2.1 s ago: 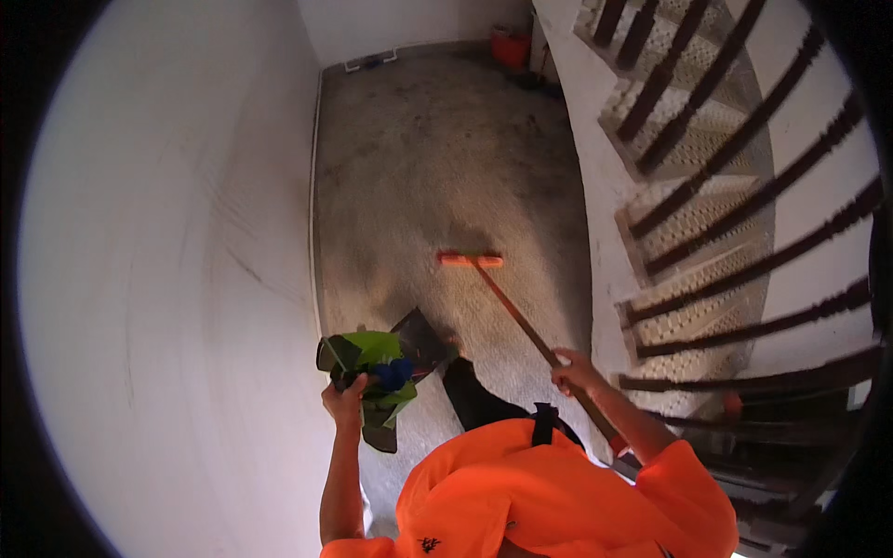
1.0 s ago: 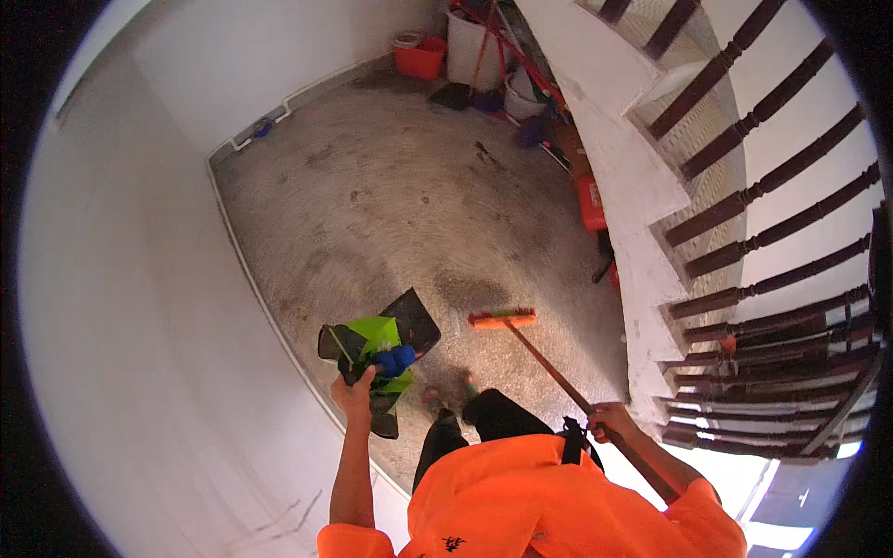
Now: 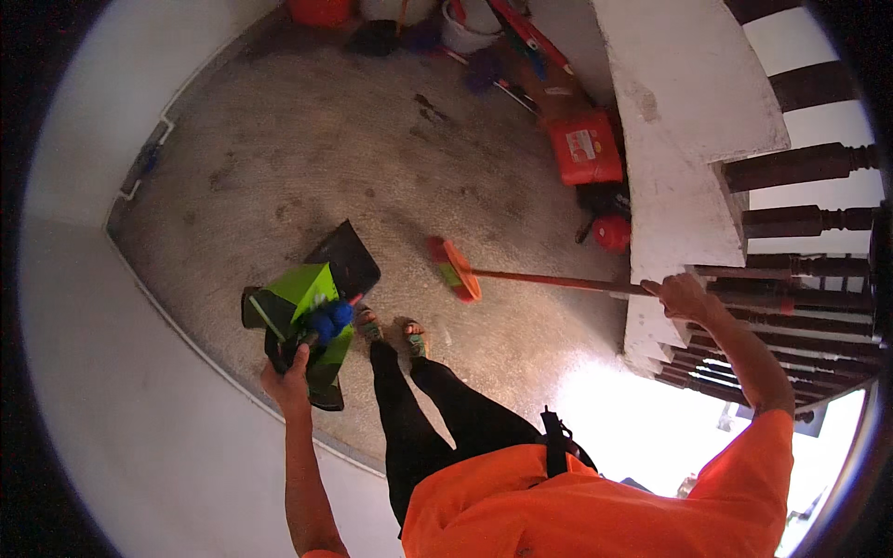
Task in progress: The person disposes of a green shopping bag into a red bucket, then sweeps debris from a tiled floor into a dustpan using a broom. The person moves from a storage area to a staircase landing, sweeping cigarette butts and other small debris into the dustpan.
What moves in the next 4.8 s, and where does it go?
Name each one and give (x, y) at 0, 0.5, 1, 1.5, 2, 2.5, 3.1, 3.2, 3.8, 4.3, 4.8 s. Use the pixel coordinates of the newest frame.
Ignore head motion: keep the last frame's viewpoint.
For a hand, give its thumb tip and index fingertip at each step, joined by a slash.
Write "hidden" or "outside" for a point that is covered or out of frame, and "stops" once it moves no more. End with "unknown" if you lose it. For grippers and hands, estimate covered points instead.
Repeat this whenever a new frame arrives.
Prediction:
orange broom with long handle: (572, 283) (588, 298) (594, 280) stops
black long-handled dustpan with blue cloth: (346, 262) (359, 233) stops
green Naisnow shopping bag: (300, 307) (319, 246) (332, 248) (318, 256) (320, 283) (336, 299) (367, 320) (370, 323) (393, 326) (479, 278) (513, 224)
beige and black tote bag: (321, 384) (338, 323) (356, 319) (354, 322) (269, 297) (273, 326) (306, 335) (309, 341) (365, 375) (338, 378) (257, 318)
left hand: (300, 348)/(290, 345) (322, 286)/(310, 285) (340, 298)/(325, 285) (328, 306)/(320, 301) (314, 338)/(312, 337) (325, 368)/(320, 371) (358, 387)/(358, 387) (368, 390)/(369, 390) (361, 412)/(370, 408) (334, 415)/(339, 411) (226, 349)/(236, 344)
right hand: (667, 304)/(646, 282) (632, 283)/(625, 275) (482, 301)/(465, 279) (375, 302)/(367, 278) (328, 350)/(328, 341) (345, 377)/(324, 359) (369, 406)/(361, 386) (377, 410)/(368, 390) (439, 370)/(431, 369) (507, 285)/(504, 291) (544, 248)/(542, 253)

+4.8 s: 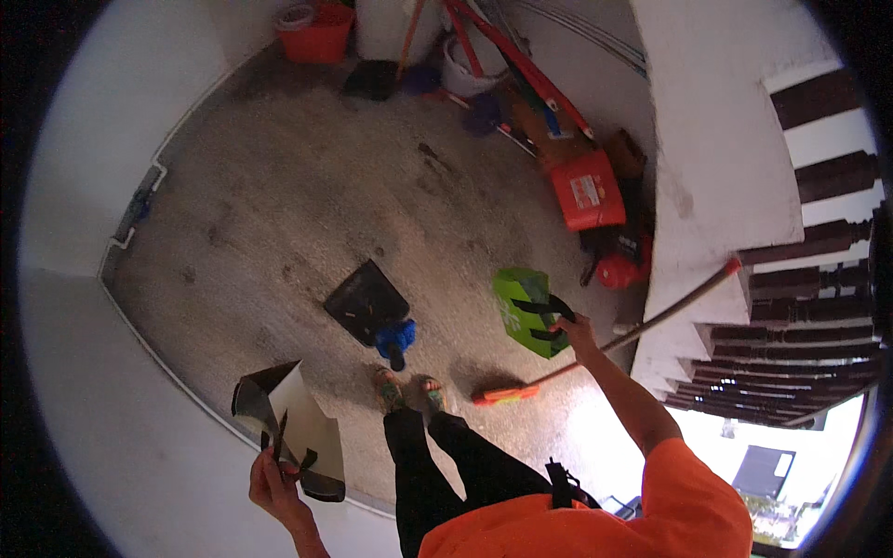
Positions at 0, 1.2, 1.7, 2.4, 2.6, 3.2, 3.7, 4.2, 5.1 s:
green Naisnow shopping bag: (530, 310) (501, 160) (489, 143) (500, 122) stops
beige and black tote bag: (290, 425) (409, 156) (429, 171) (443, 158) (442, 156) (451, 168) (439, 170) (425, 172) (484, 183)
red oval plastic bucket: (586, 191) (586, 191) (586, 191) (586, 191) (586, 191) (586, 191) (557, 190) (491, 193) (489, 209)
left hand: (266, 459)/(272, 450) (442, 189)/(442, 178) (447, 193)/(450, 183) (435, 145)/(436, 144) (433, 148)/(434, 146) (441, 156)/(442, 156) (426, 151)/(426, 151) (416, 154)/(412, 150) (546, 232)/(552, 207)
right hand: (557, 321)/(555, 325) (548, 146)/(541, 148) (521, 112)/(518, 111) (536, 150)/(535, 151) (557, 184)/(562, 181) (554, 238)/(559, 232) (529, 230)/(532, 222) (462, 241)/(465, 234) (483, 212)/(482, 192)

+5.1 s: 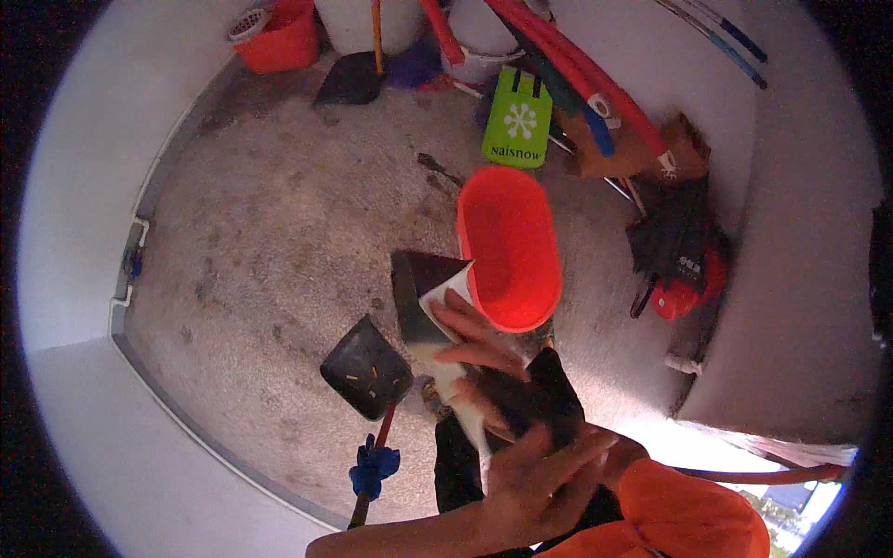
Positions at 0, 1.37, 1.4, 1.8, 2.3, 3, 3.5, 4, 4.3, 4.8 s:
beige and black tote bag: (467, 349) (516, 267) (513, 265) (498, 263) (499, 257) (503, 249) stops
clear crumpled plastic bag: hidden hidden hidden hidden hidden hidden hidden hidden (514, 285) (512, 310)
left hand: (581, 460)/(601, 426) (470, 436)/(475, 424) (466, 434)/(471, 422) (458, 418)/(463, 406) (461, 410)/(465, 399) (454, 398)/(460, 388) (479, 381)/(483, 374) (485, 374)/(489, 367) (512, 319)/(508, 309) (505, 285)/(512, 289)
right hand: (467, 402)/(472, 342) (541, 232)/(536, 231) (536, 231)/(531, 230) (512, 234)/(511, 237) (520, 250)/(526, 232) (562, 264)/(562, 254) (491, 283)/(490, 276) (503, 279)/(503, 270) (520, 278)/(516, 276) (518, 322)/(511, 307)

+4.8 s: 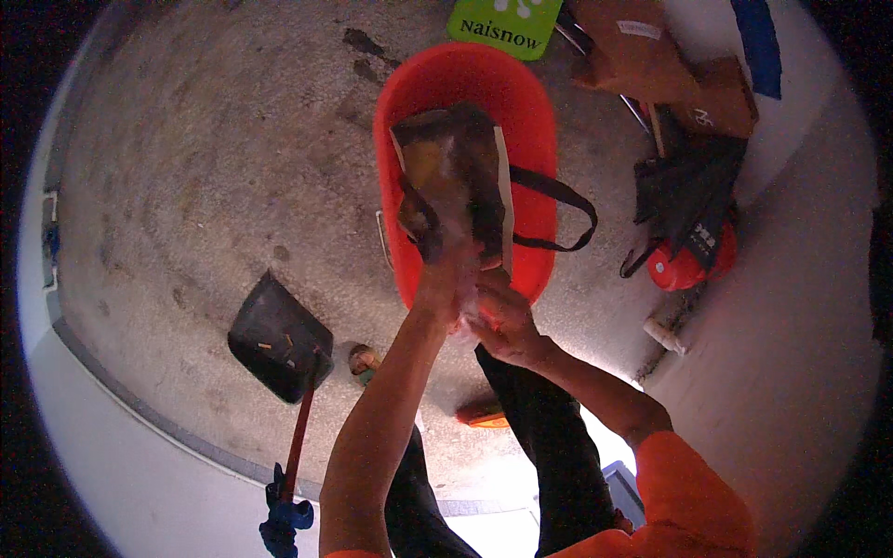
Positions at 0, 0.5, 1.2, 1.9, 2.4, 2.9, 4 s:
clear crumpled plastic bag: (465, 286) (483, 253) (475, 265) (477, 198) (521, 321) (475, 314) (474, 179)
left hand: (457, 240)/(470, 244) (498, 286)/(480, 255) (475, 285)/(474, 289) (478, 205)/(465, 216) (504, 291)/(524, 228) (506, 326)/(488, 277) (427, 350)/(424, 328)
right hand: (473, 312)/(462, 287) (498, 256)/(487, 252) (507, 295)/(498, 270) (499, 240)/(499, 209) (531, 302)/(530, 274) (510, 258)/(497, 255) (472, 161)/(473, 134)

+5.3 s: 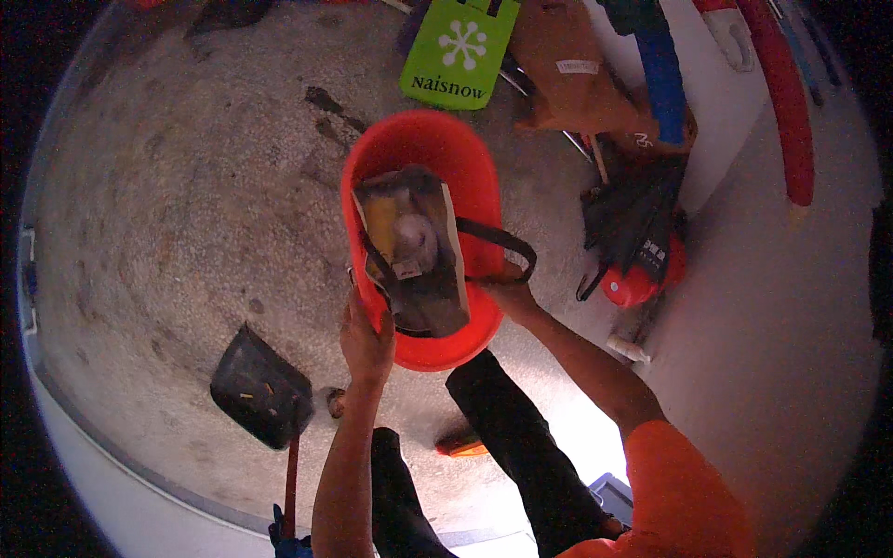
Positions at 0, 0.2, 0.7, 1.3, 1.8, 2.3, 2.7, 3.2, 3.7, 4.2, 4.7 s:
black long-handled dustpan with blue cloth: (262, 391) (262, 391) (262, 391) (262, 391) (262, 391) (268, 390) (270, 387) (265, 401) (257, 356) (255, 361) (267, 345)
beige and black tote bag: (413, 251) (414, 251) (566, 212) (597, 152) stops
red oval plastic bucket: (424, 240) (425, 242) (534, 222) (572, 162) stops
left hand: (384, 314)/(356, 284) (384, 315)/(361, 283) (422, 347)/(419, 331) (387, 440)/(384, 429) (352, 555)/(318, 551) (317, 553)/(290, 548) (332, 545)/(276, 530) (298, 546)/(294, 518) (314, 501)/(291, 494) (296, 480)/(267, 469) (276, 496)/(267, 488)
right hand: (474, 280)/(474, 257) (478, 286)/(477, 264) (567, 269)/(565, 256) (541, 206)/(527, 208) (489, 334)/(494, 337) (608, 398)/(613, 390) (430, 529)/(425, 508) outside outside outside (509, 491)/(505, 473)

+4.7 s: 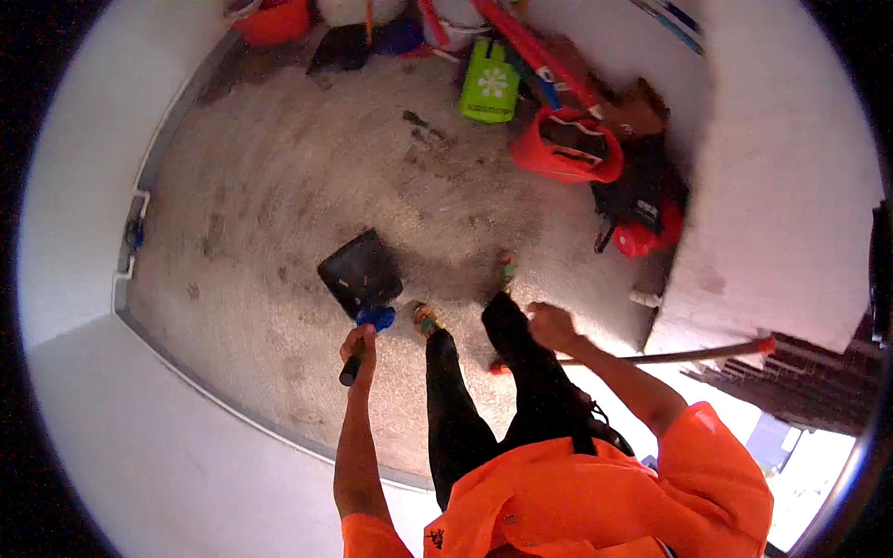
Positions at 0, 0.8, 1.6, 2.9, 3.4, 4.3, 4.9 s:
orange broom with long handle: (635, 360) (589, 386) (578, 385) (636, 432) (669, 434) (694, 437) (712, 440)
black long-handled dustpan with blue cloth: (361, 276) (378, 268) (489, 278) (581, 332) (599, 349) (624, 362) (649, 358)
left hand: (369, 335)/(363, 330) (401, 315)/(397, 322) (522, 279)/(516, 277) (631, 349)/(625, 344) (650, 360)/(646, 357) (668, 378)/(665, 377) (692, 370)/(688, 368)
right hand: (530, 326)/(526, 314) (589, 394)/(587, 388) (524, 421)/(523, 427) (592, 452)/(591, 454) (631, 454)/(625, 456) (670, 454)/(668, 456) (691, 452)/(690, 452)

